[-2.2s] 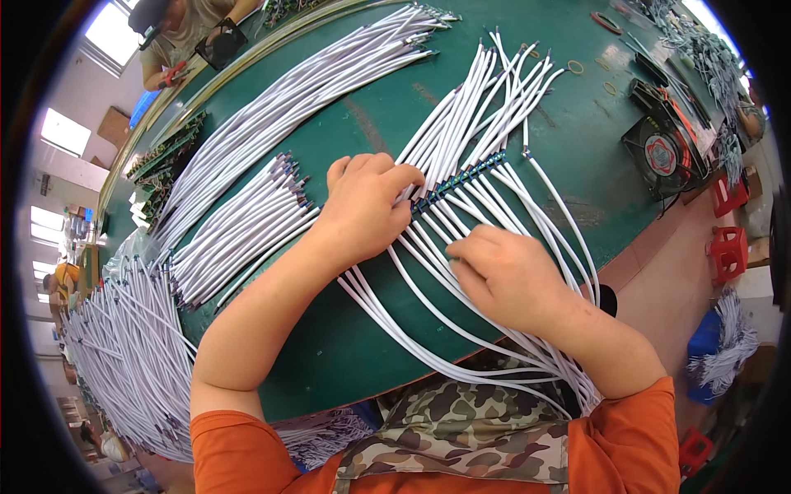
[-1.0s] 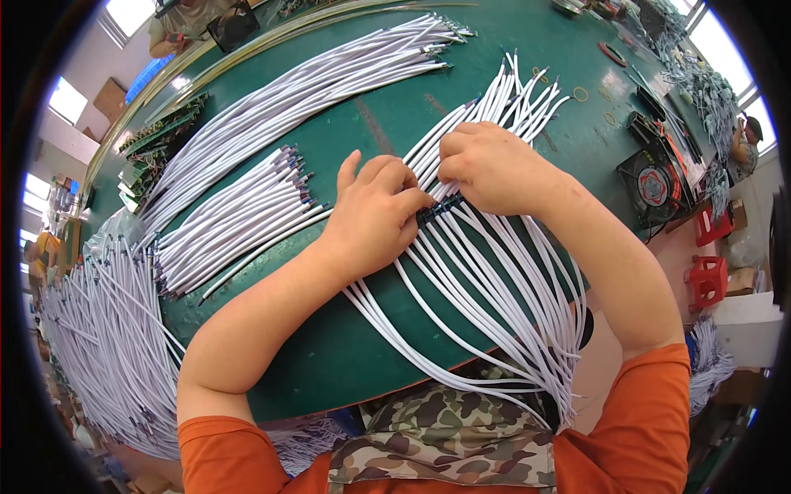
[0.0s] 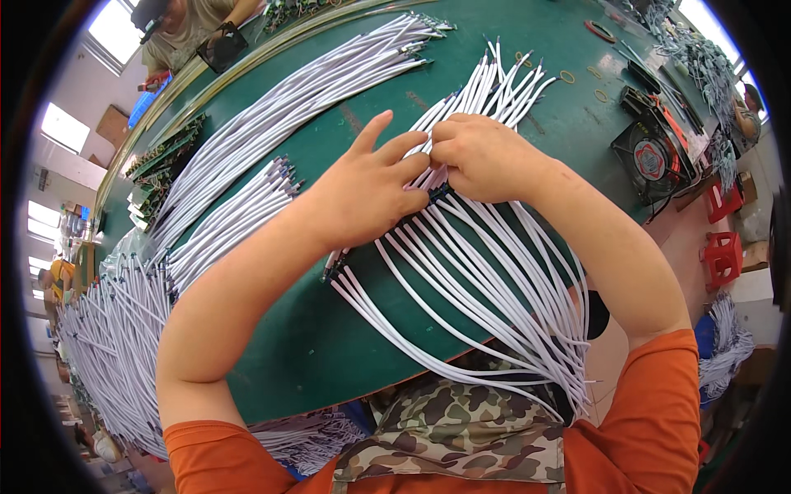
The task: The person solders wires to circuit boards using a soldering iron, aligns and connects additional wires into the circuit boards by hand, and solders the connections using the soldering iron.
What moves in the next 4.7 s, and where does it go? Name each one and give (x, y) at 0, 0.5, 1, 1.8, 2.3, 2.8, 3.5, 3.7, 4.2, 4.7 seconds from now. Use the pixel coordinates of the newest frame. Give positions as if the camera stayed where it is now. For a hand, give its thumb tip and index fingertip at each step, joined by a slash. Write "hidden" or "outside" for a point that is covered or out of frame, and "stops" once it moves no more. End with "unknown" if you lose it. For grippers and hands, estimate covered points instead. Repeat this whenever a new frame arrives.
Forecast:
left hand: (399, 206)/(408, 201) (386, 204)/(406, 198) (404, 203)/(404, 195) (402, 207)/(421, 190) (393, 210)/(426, 184) (400, 206)/(435, 173) (394, 208)/(420, 180) (396, 206)/(420, 175) (390, 214)/(412, 193) (403, 205)/(413, 188)
right hand: (451, 168)/(439, 167) (461, 165)/(448, 160) (455, 166)/(448, 164) (459, 168)/(447, 161) (458, 164)/(454, 165) (466, 161)/(462, 157) (462, 155)/(461, 154) (454, 151)/(457, 150) (431, 156)/(431, 152) (449, 179)/(453, 180)

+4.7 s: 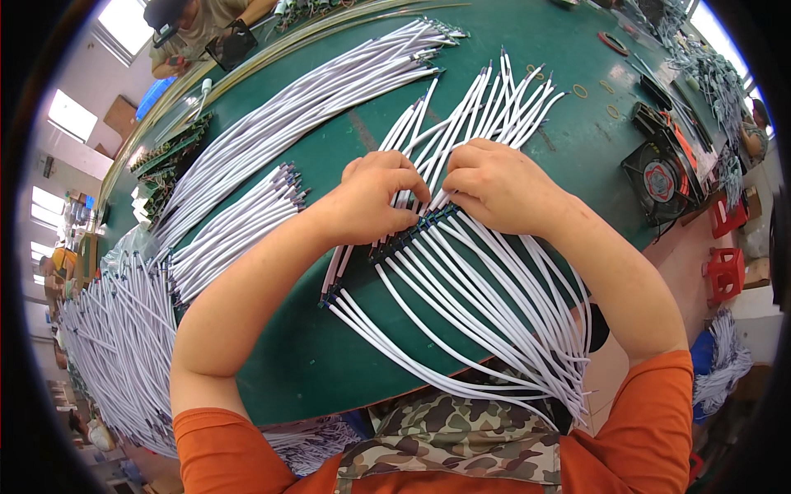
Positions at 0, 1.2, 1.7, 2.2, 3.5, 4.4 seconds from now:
right hand: (457, 195)/(460, 196) (458, 183)/(459, 180) (451, 188)/(456, 187) (443, 183)/(439, 181) (450, 182)/(445, 180) (470, 216)/(458, 208)

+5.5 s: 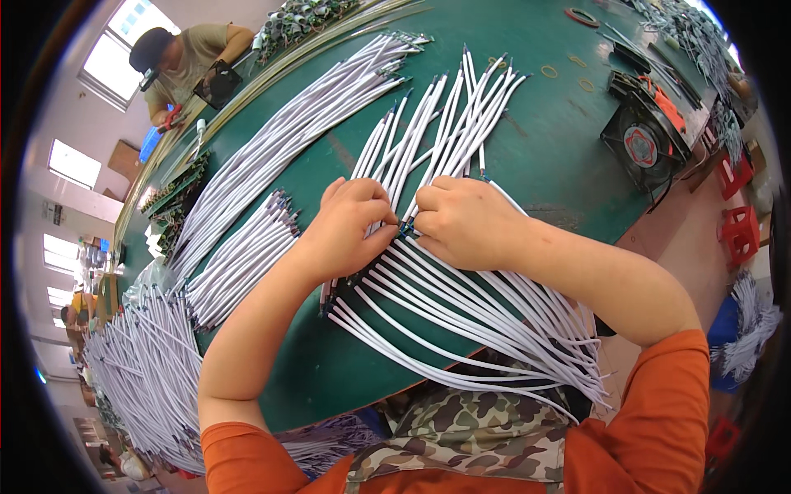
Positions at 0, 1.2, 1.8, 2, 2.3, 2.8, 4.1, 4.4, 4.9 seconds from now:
left hand: (389, 232)/(388, 226) (402, 219)/(422, 198) (408, 219)/(416, 200) (409, 216)/(421, 192) (408, 213)/(425, 186) (422, 203)/(436, 190) (440, 187)/(453, 166) (438, 189)/(459, 161) (431, 195)/(459, 172)
right hand: (425, 237)/(434, 233) (443, 239)/(437, 234) (448, 242)/(437, 234) (449, 242)/(438, 234) (449, 243)/(438, 234) (500, 212)/(494, 204) (497, 223)/(491, 215) (489, 227)/(484, 217) (486, 231)/(480, 220)

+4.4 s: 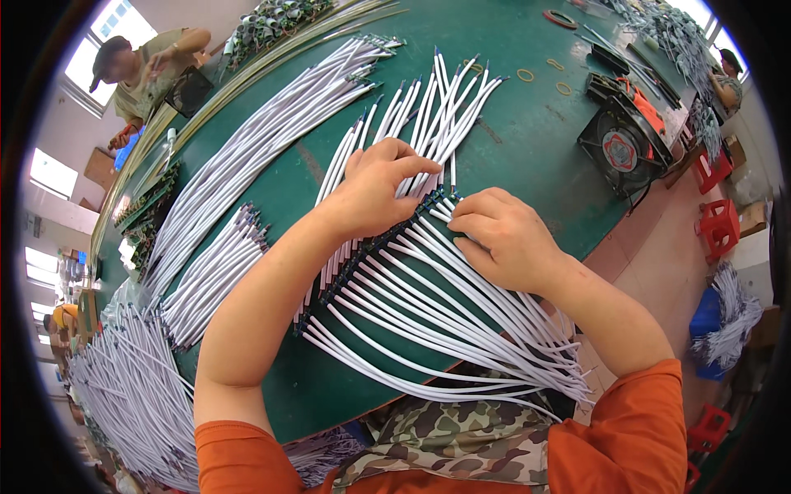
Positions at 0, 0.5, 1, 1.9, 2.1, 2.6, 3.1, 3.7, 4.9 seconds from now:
left hand: (411, 199)/(433, 170) (404, 205)/(432, 181) (410, 196)/(431, 179) (412, 197)/(434, 178) (407, 196)/(432, 174) (445, 188)/(448, 174) (437, 187)/(447, 172) (427, 172)/(444, 165) (440, 188)/(452, 176)
right hand: (464, 238)/(459, 228) (461, 242)/(455, 231) (461, 243)/(454, 233) (490, 224)/(484, 214) (485, 216)/(477, 203) (484, 216)/(476, 207) (484, 216)/(476, 206) (481, 201)/(476, 193) (487, 201)/(483, 197)

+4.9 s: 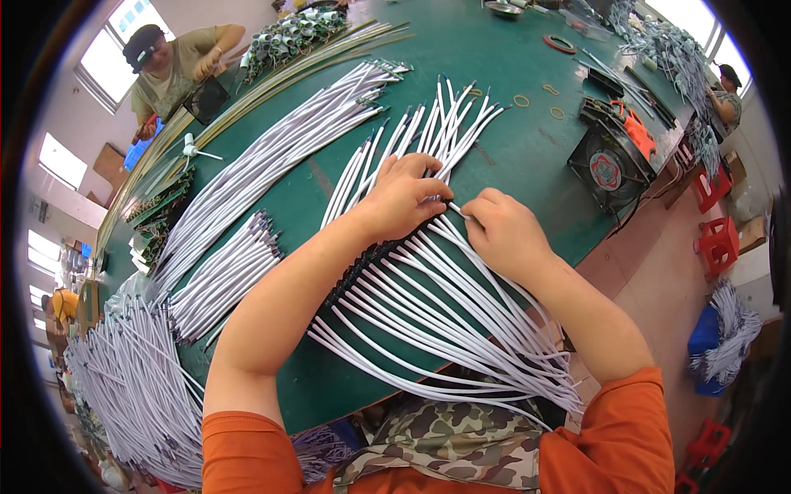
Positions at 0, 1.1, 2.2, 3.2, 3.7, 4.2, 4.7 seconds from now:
orange soldering gun: (638, 132) (696, 134) (508, 283) (460, 307) (461, 306) (464, 302) (470, 301)
short white wire: hidden (227, 324) (225, 366) (244, 349) (242, 343) (242, 339) (242, 334)
left hand: (434, 206)/(444, 195) (264, 298)/(262, 289) (293, 333)/(287, 324) (305, 324)/(308, 317) (306, 308)/(304, 297) (315, 310)/(313, 298) (304, 314)/(303, 305)
right hand: (474, 218)/(471, 214) (688, 150)/(683, 148) (507, 332)/(498, 279) (464, 352)/(452, 311) (465, 354)/(449, 318) (468, 349)/(451, 309) (476, 345)/(456, 317)

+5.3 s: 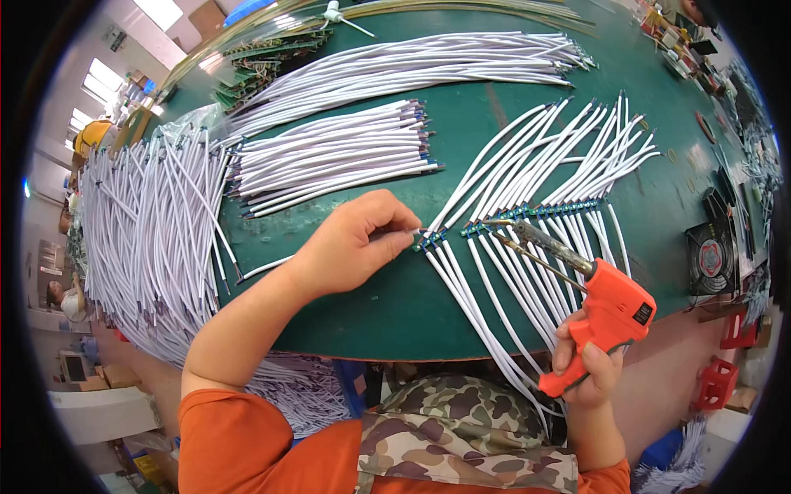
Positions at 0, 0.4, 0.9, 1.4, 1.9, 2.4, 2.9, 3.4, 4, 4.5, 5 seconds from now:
orange soldering gun: (613, 304) (613, 305) (605, 301) (593, 293) (563, 303) (560, 307) (558, 312) (551, 315) (576, 316) (594, 310) (617, 302)
short white wire: (321, 248) (315, 272) (320, 275) (321, 260) stops
left hand: (405, 241)/(412, 227) (403, 255)/(438, 239) (397, 253)/(407, 233) (395, 258)/(413, 247) (398, 263)/(414, 253) (399, 262)/(414, 253) (401, 264)/(416, 254) (400, 265)/(416, 254) (399, 265)/(417, 254) (394, 244)/(408, 227) (411, 181)/(423, 165)
right hand: (592, 348)/(584, 299) (588, 353)/(581, 306) (578, 352)/(577, 303) (577, 342)/(569, 294) (540, 352)/(539, 312) (536, 351)/(536, 321) (534, 356)/(535, 319) (528, 356)/(528, 321) (542, 362)/(546, 325) (553, 356)/(554, 322) (583, 346)/(601, 296)

